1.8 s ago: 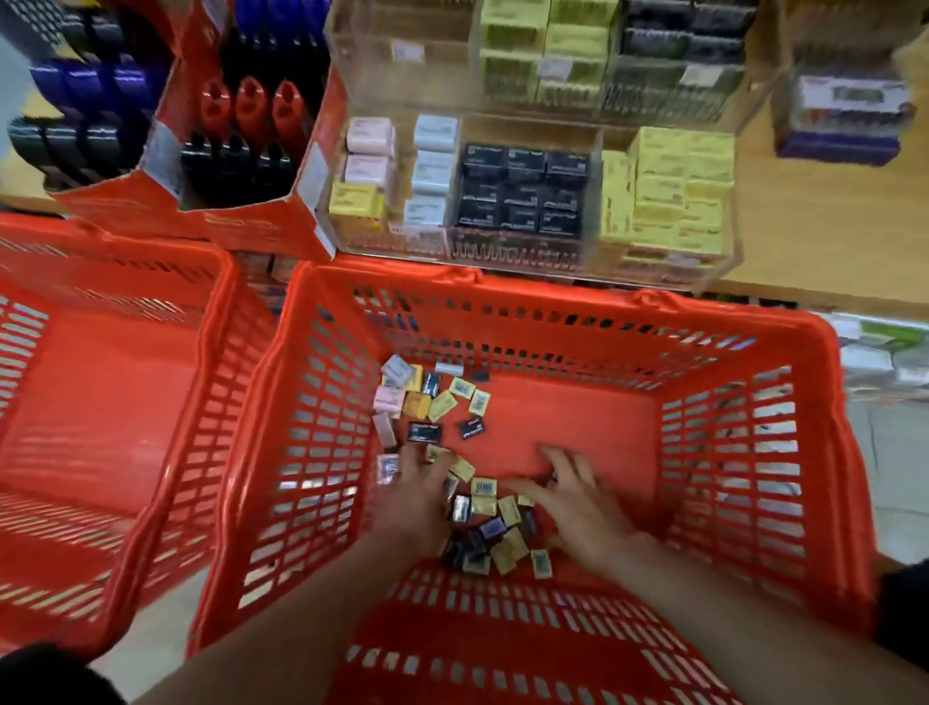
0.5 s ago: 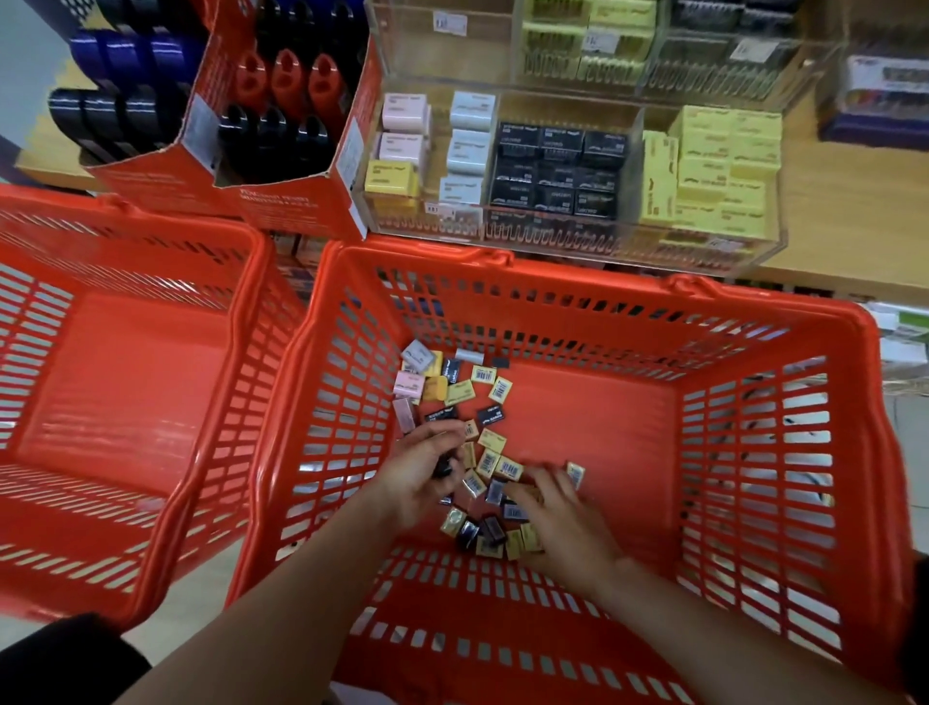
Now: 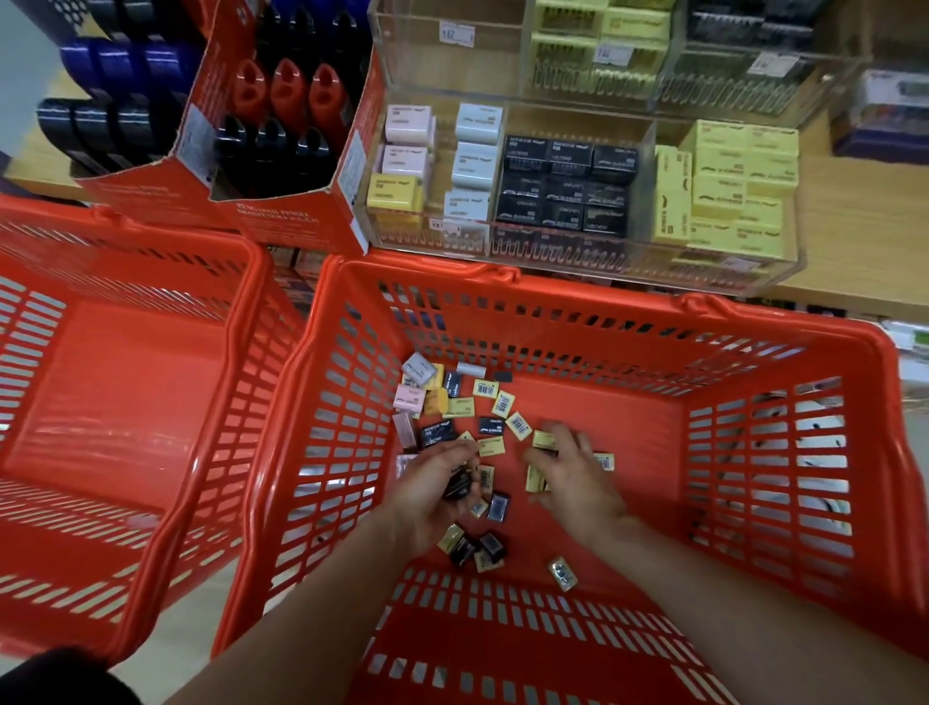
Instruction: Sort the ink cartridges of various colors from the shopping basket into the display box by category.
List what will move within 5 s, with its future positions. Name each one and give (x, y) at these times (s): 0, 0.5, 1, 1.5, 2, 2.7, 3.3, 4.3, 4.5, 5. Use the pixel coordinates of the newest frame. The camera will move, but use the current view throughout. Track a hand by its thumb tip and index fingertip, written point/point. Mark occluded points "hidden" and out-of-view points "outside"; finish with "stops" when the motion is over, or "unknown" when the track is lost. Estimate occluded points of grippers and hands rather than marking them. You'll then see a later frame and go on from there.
small yellow box: hidden hidden hidden outside (800, 205) hidden hidden hidden hidden hidden
small black box: hidden (558, 405) hidden (722, 118) (727, 142) (711, 144) (763, 203) (563, 161) (534, 178) hidden
small yellow box: hidden hidden hidden hidden hidden hidden hidden (417, 208) (427, 209) (469, 190)
small yellow box: hidden (534, 427) (856, 517) (642, 200) (661, 212) (640, 224) (663, 255) (432, 252) (423, 289) (491, 232)
left hand: (481, 451)/(483, 448) (521, 371)/(572, 387) unknown
right hand: (530, 489)/(519, 449) (521, 464)/(520, 401) unknown

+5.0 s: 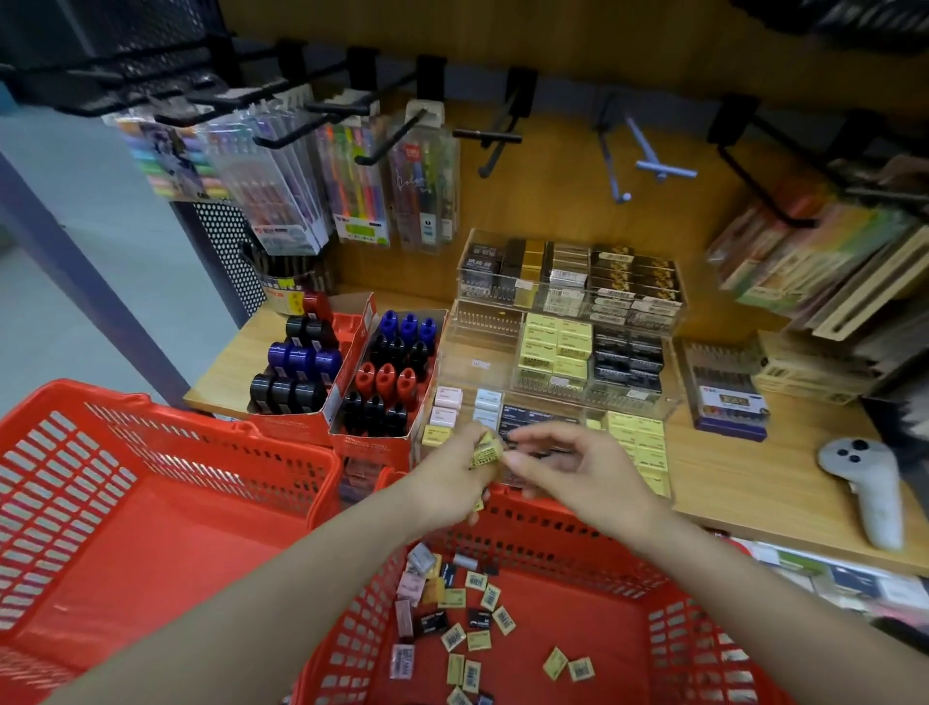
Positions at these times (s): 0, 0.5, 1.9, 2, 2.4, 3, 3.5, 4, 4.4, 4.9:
small yellow box: (486, 452) (645, 429) hidden hidden hidden hidden hidden hidden hidden hidden
small yellow box: (495, 471) (541, 441) (574, 471) (579, 474) (630, 479) (655, 480) hidden hidden hidden hidden
small yellow box: hidden hidden hidden hidden (567, 516) (606, 506) (656, 494) (696, 492) (716, 466) (602, 428)
small black box: hidden hidden hidden hidden hidden hidden hidden (598, 467) (559, 478) (559, 466)
left hand: (497, 457)/(504, 455) (558, 445)/(552, 451) (590, 476)/(583, 464) (590, 479)/(585, 464) (618, 469)/(613, 471) (599, 478)/(599, 449) (670, 506)/(688, 427) (629, 492)/(648, 432) (577, 446)/(570, 445) (574, 441)/(581, 431)
right hand: (507, 458)/(505, 441) (645, 446)/(662, 426) (630, 484)/(629, 470) (640, 473)/(636, 464) (625, 494)/(633, 467) (650, 487)/(653, 474) (664, 483)/(646, 456) (674, 526)/(681, 465) (712, 466)/(718, 449) (600, 433)/(603, 418)

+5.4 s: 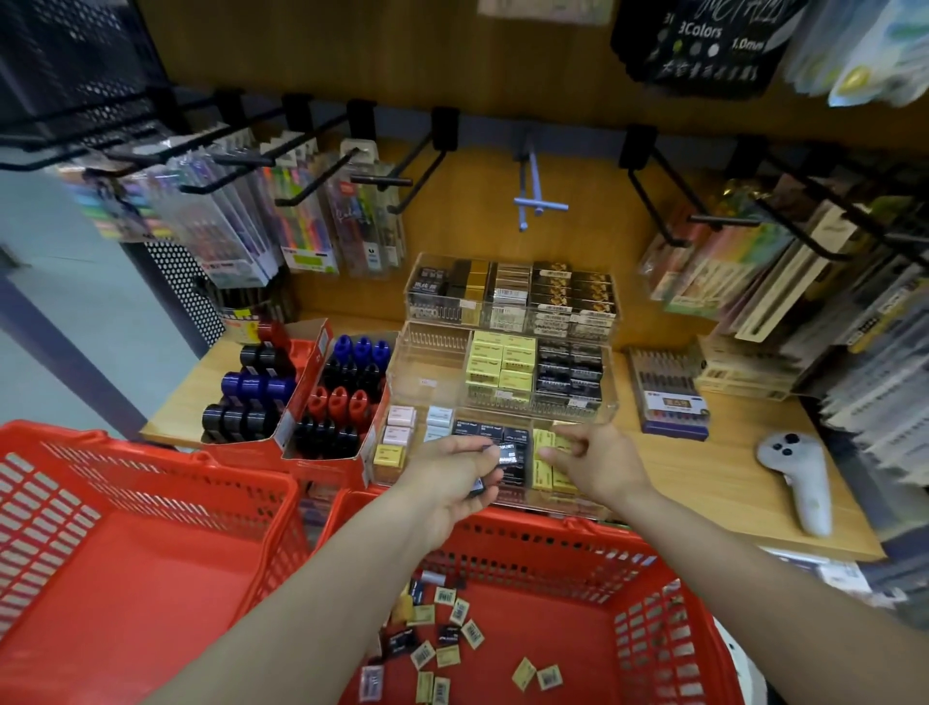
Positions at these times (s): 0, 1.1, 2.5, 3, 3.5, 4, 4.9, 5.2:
small black box: hidden (519, 450) (510, 445) (514, 426) (586, 419) (499, 438) hidden hidden
small black box: (478, 486) (490, 452) (460, 443) (453, 417) (434, 417) (452, 411) (519, 436) (538, 433)
left hand: (499, 454)/(496, 446) (495, 465)/(499, 448) (473, 457)/(474, 438) (463, 426)/(459, 402) (455, 420)/(436, 413) (457, 408)/(447, 399) (512, 431)/(507, 423) (520, 423)/(514, 420)
right hand: (536, 443)/(553, 418) (523, 469)/(522, 443) (494, 449)/(507, 433) (506, 438)/(515, 423) (584, 415)/(570, 399) (494, 451)/(494, 430) (516, 429)/(522, 417) (530, 440)/(537, 423)

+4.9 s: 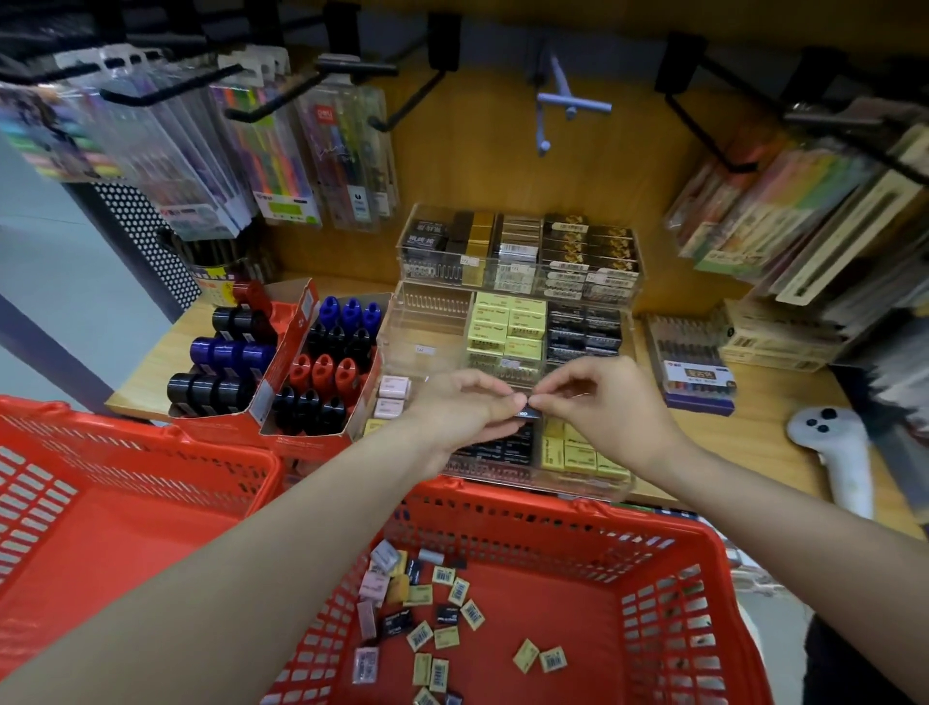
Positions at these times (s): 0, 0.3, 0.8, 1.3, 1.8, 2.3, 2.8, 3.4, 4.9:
small black box: (528, 411) (550, 407) (598, 413) (589, 409) (514, 398) (516, 426) hidden hidden hidden
left hand: (521, 405)/(514, 396) (529, 396)/(523, 392) (485, 422)/(503, 409) (579, 442)/(581, 381) (517, 408)/(522, 382) (525, 428)/(526, 404) (529, 409)/(517, 402) outside/(402, 677) (407, 678)/(417, 662)
right hand: (525, 402)/(533, 389) (541, 416)/(549, 396) (594, 421)/(604, 402) (584, 421)/(597, 397) (556, 404)/(554, 392) (590, 483)/(583, 440) (602, 491)/(591, 463) outside/(559, 632) (449, 683)/(455, 644)

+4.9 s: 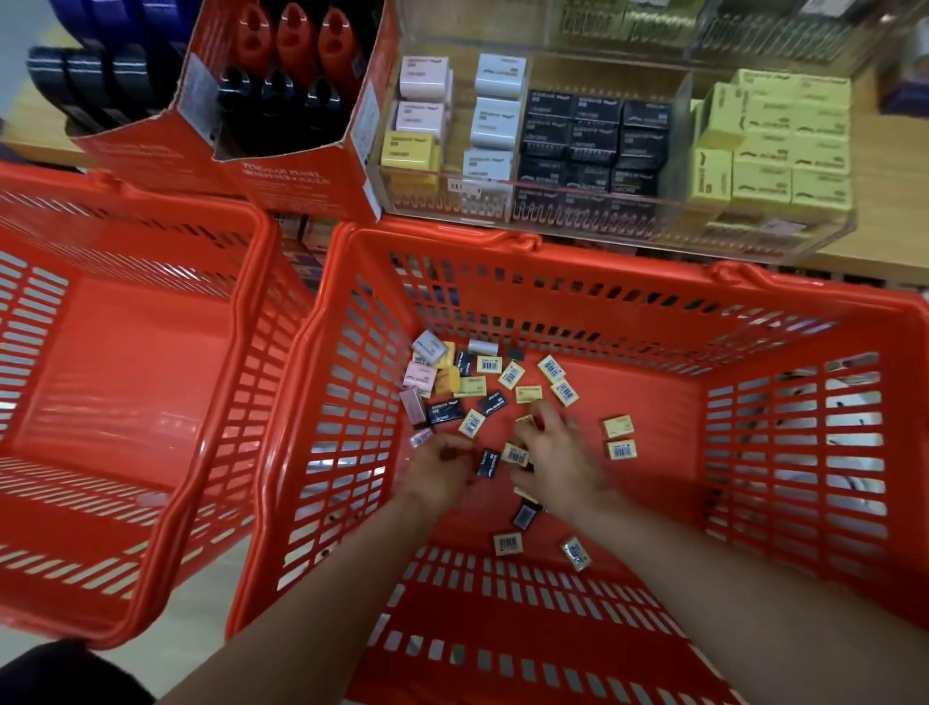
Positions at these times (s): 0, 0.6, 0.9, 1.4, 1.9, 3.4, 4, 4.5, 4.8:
small yellow box: (621, 449) (621, 451) (616, 455) (883, 342) hidden outside (772, 185) (761, 177) hidden
small black box: (488, 464) (476, 474) (475, 473) hidden hidden (712, 255) hidden hidden hidden
left hand: (463, 461)/(473, 449) (498, 427)/(502, 443) (506, 425)/(509, 436) outside/(840, 454) unknown
right hand: (508, 467)/(512, 433) (606, 463)/(600, 401) (603, 461)/(597, 418) (811, 466)/(846, 241) unknown

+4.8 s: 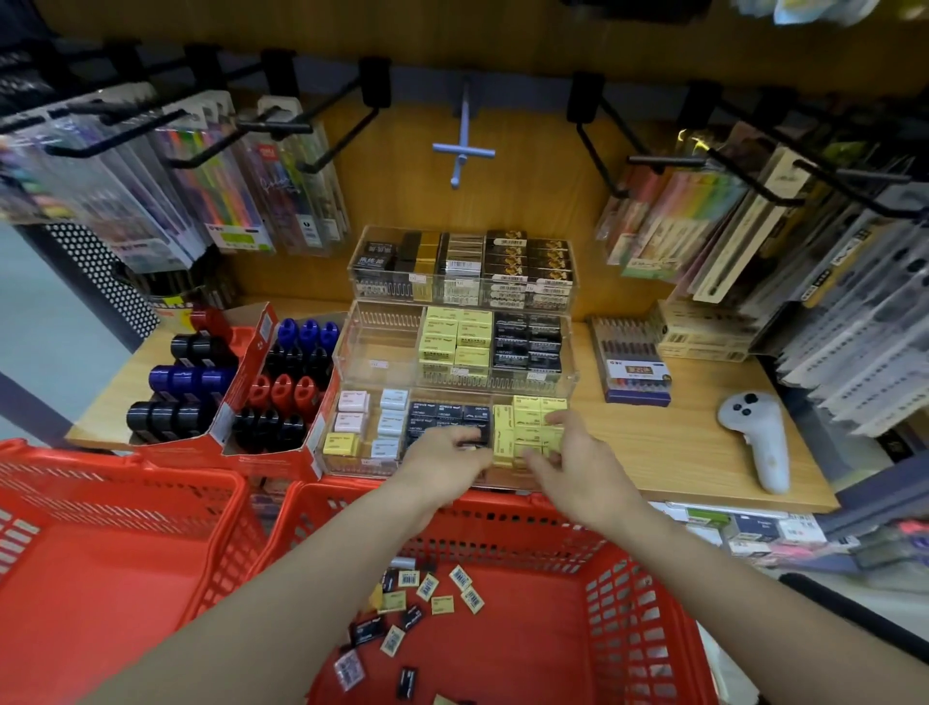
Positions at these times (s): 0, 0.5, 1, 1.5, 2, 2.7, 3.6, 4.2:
small yellow box: hidden (520, 417) (531, 408) (526, 401) stops
small yellow box: hidden hidden (455, 417) (491, 419) (537, 422) (559, 403) stops
small yellow box: hidden hidden hidden hidden (466, 414) (477, 424) (479, 428) (557, 424)
left hand: (494, 445)/(491, 422) (522, 411)/(522, 424) (457, 400)/(497, 415) (502, 417)/(508, 406) (531, 450)/(518, 409) (504, 436)/(518, 431) (481, 438)/(512, 386) (464, 423)/(470, 383)
right hand: (524, 445)/(539, 416) (517, 433)/(521, 406) (532, 420)/(536, 396) (535, 396)/(533, 389) (549, 424)/(544, 414) (565, 417)/(564, 396) (474, 456)/(495, 397) (556, 432)/(569, 409)

